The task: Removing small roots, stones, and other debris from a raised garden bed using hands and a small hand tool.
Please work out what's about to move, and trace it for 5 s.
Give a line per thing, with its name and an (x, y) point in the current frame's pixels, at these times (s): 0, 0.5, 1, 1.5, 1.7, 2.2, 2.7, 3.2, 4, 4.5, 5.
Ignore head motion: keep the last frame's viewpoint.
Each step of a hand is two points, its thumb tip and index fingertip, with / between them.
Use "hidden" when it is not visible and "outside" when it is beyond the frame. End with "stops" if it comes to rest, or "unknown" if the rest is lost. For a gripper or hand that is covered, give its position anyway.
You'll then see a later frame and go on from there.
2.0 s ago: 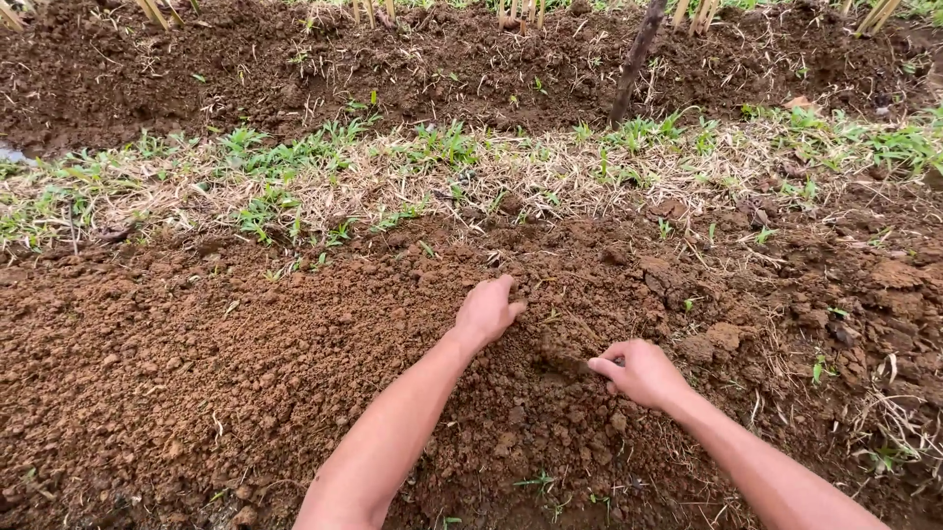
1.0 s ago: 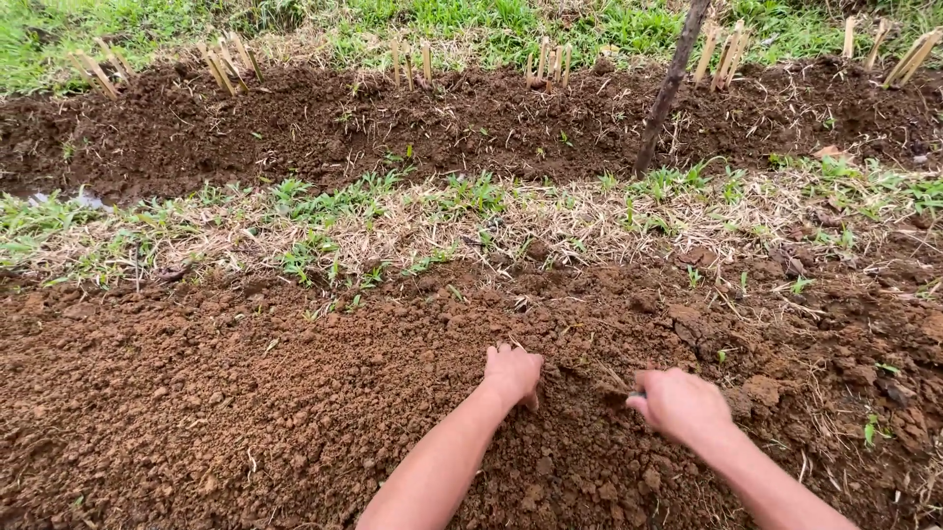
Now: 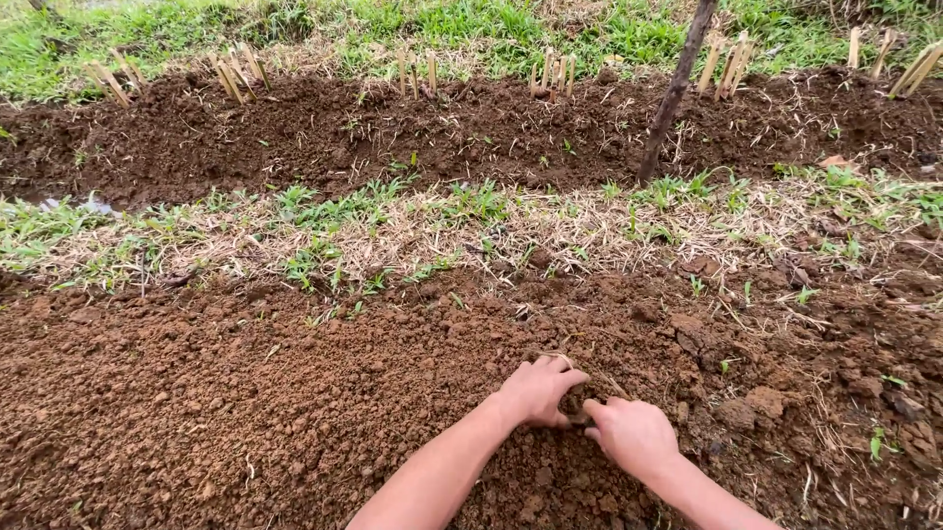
small soil-covered knife with dark handle: (586, 417) (636, 409) (642, 409) (634, 426) (644, 430) (649, 411) (650, 398) (644, 389) stops
left hand: (568, 430)/(583, 390) (604, 417)/(624, 390) (608, 422)/(612, 398) (601, 447)/(603, 435) (609, 453)/(614, 436) (607, 425)/(617, 405) (606, 406)/(617, 376) (606, 401)/(613, 370) (616, 404)/(621, 363) (612, 399)/(618, 367) (607, 396)/(623, 366)
right hand: (587, 431)/(595, 415) (646, 427)/(643, 400) (680, 421)/(646, 399) (692, 432)/(649, 421) (677, 432)/(665, 422) (656, 428)/(671, 406) (655, 416)/(671, 391) (648, 406)/(661, 382) (656, 408)/(670, 386) (656, 404)/(670, 381) (651, 402)/(665, 379)

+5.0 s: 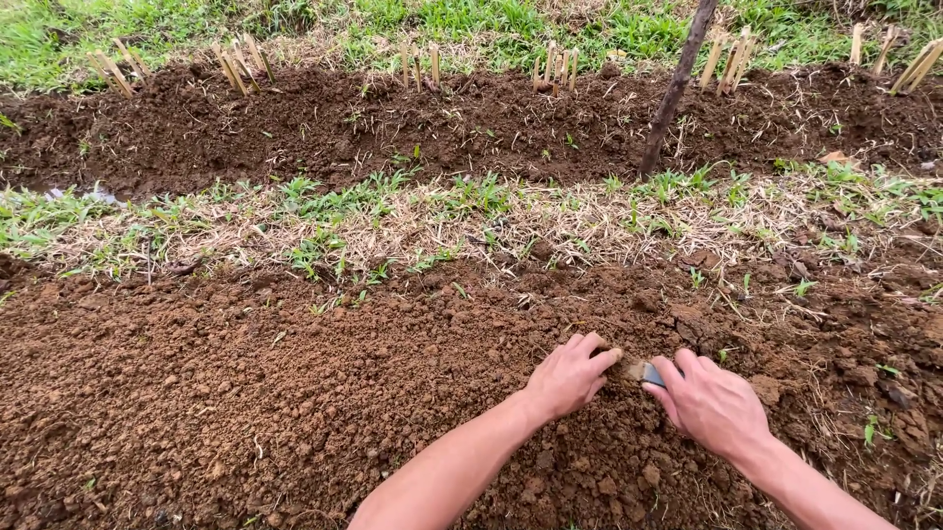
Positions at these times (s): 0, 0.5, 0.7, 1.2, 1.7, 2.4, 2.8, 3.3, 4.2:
small soil-covered knife with dark handle: (641, 372) (641, 374) (645, 377) (815, 409) (760, 403) (717, 406) (747, 423) (716, 430) (718, 404)
left hand: (604, 380)/(620, 351) (603, 382)/(609, 370) (607, 387)/(607, 377) (549, 387)/(558, 372) (551, 395)/(568, 364) (551, 407)/(569, 375) (553, 412)/(570, 379) (658, 475)/(671, 438) (657, 415)/(651, 411)
right hand: (646, 386)/(661, 364) (650, 386)/(662, 369) (655, 388)/(666, 374) (818, 408)/(825, 430) (762, 398)/(768, 415) (713, 410)/(718, 412) (758, 434)/(761, 437) (716, 444)/(728, 447) (719, 417)/(726, 418)

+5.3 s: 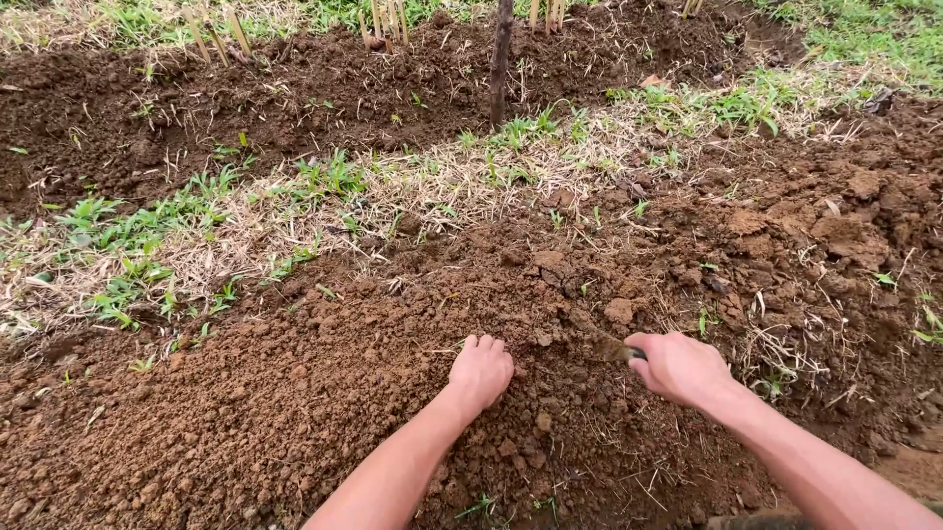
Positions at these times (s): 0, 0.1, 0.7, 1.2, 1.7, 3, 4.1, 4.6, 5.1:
small soil-covered knife with dark handle: (623, 350) (628, 356) (618, 327) (592, 326) (585, 339) (570, 351) (590, 371) (610, 285) (628, 264)
left hand: (502, 371)/(498, 369) (501, 371)/(496, 369) (482, 349)/(491, 332) (477, 356)/(476, 346) (477, 361)/(476, 348) (487, 367)/(477, 355) (527, 405)/(533, 384) (518, 403)/(533, 390) (523, 391)/(517, 381)
right hand: (633, 367)/(638, 374) (629, 367)/(633, 371) (632, 338)/(620, 322) (597, 333)/(586, 318) (593, 350)/(583, 345) (583, 358)/(571, 346) (597, 383)/(593, 378) (599, 283)/(605, 274) (506, 210)/(512, 203)

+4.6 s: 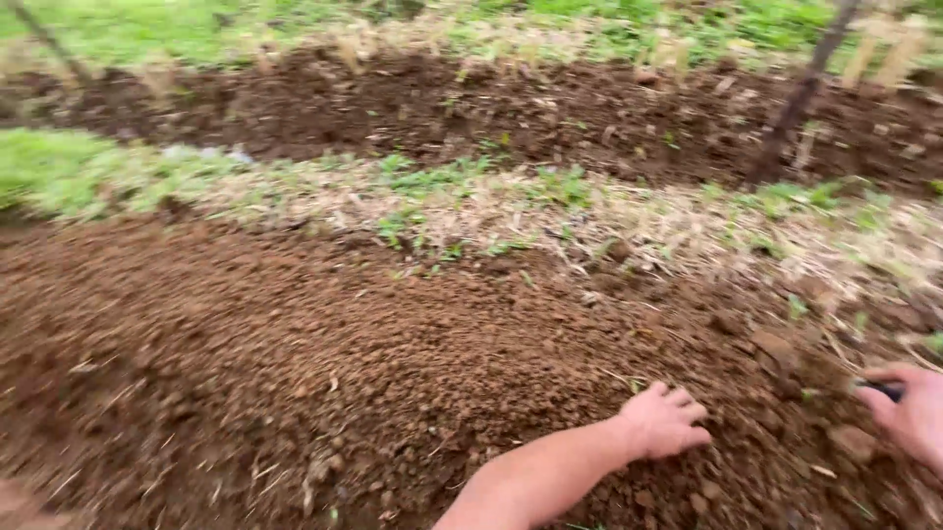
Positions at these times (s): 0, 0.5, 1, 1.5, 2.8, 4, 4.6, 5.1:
small soil-covered knife with dark handle: (858, 386) (899, 370) outside (808, 347) (882, 358) outside (894, 446) (895, 414)
left hand: (681, 446)/(703, 446) (689, 442)/(685, 430) (731, 441)/(723, 377) (708, 430)/(714, 383) (692, 431)/(700, 396) (687, 442)/(689, 403) stops
right hand: (843, 377)/(856, 372) (757, 256)/(768, 252) outside (829, 325)/(806, 343) outside/(918, 346) outside (890, 458)/(892, 452) (894, 433)/(893, 429)

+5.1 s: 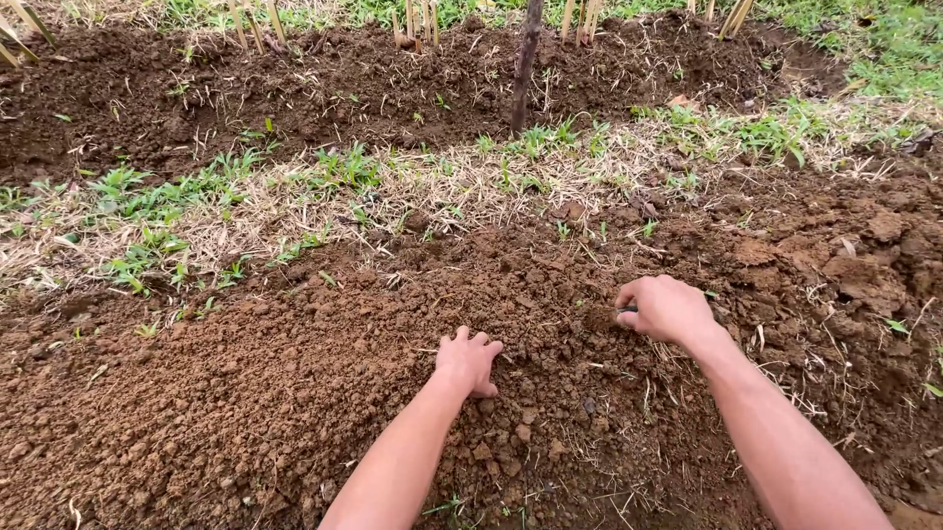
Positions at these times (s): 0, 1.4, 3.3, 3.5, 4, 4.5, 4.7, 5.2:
small soil-covered knife with dark handle: (617, 311) (531, 347) hidden hidden hidden (508, 331) (521, 323) (511, 347)
left hand: (497, 392)/(495, 353) (455, 345)/(433, 315) (439, 361)/(436, 373) (430, 350)/(439, 364) (476, 352)/(463, 330) (461, 356)/(464, 345) (434, 366)/(453, 339) (489, 358)/(469, 351)
right hand: (620, 325)/(620, 322) (541, 354)/(539, 342) unknown

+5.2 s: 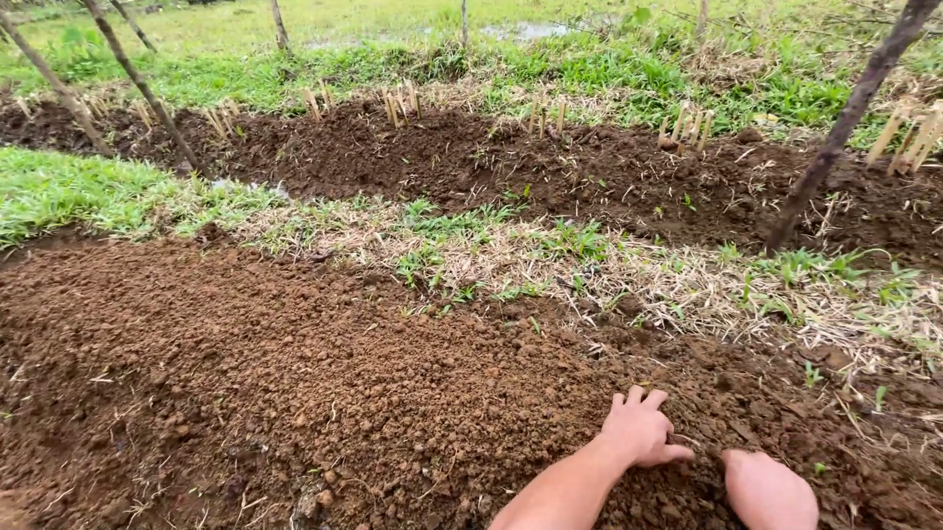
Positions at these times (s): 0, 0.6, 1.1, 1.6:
small soil-covered knife with dark handle: (722, 461) (811, 446) (788, 472) (756, 445)
left hand: (697, 457)/(670, 443) (670, 480)/(667, 454) (676, 449)/(654, 398) (662, 456)/(655, 422)
right hand: (740, 473)/(733, 481) (808, 456)/(805, 447) (783, 481)/(776, 479) (761, 459)/(758, 454)

